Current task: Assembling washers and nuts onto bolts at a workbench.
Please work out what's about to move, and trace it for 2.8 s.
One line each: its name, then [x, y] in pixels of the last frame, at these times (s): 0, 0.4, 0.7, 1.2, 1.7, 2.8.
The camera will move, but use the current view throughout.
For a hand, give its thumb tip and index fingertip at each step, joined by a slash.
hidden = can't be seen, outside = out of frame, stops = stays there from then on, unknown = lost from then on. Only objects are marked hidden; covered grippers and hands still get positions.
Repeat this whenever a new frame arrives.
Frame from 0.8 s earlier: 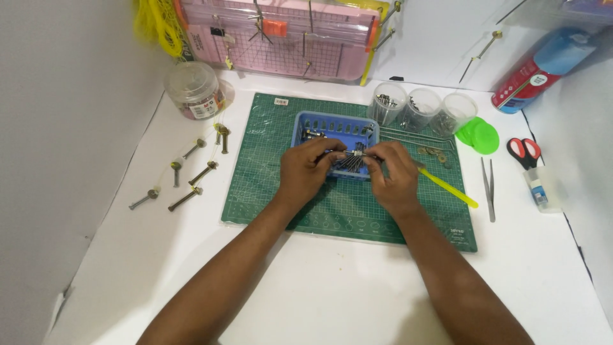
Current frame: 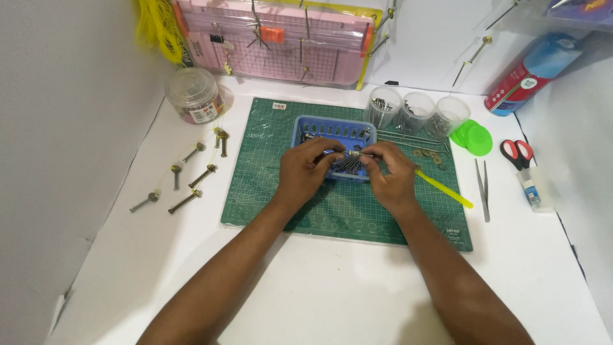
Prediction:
left hand: [341, 156]/[341, 147] [344, 159]/[343, 133] [346, 162]/[342, 131] [342, 159]/[342, 128] [345, 160]/[345, 130] [346, 163]/[343, 136]

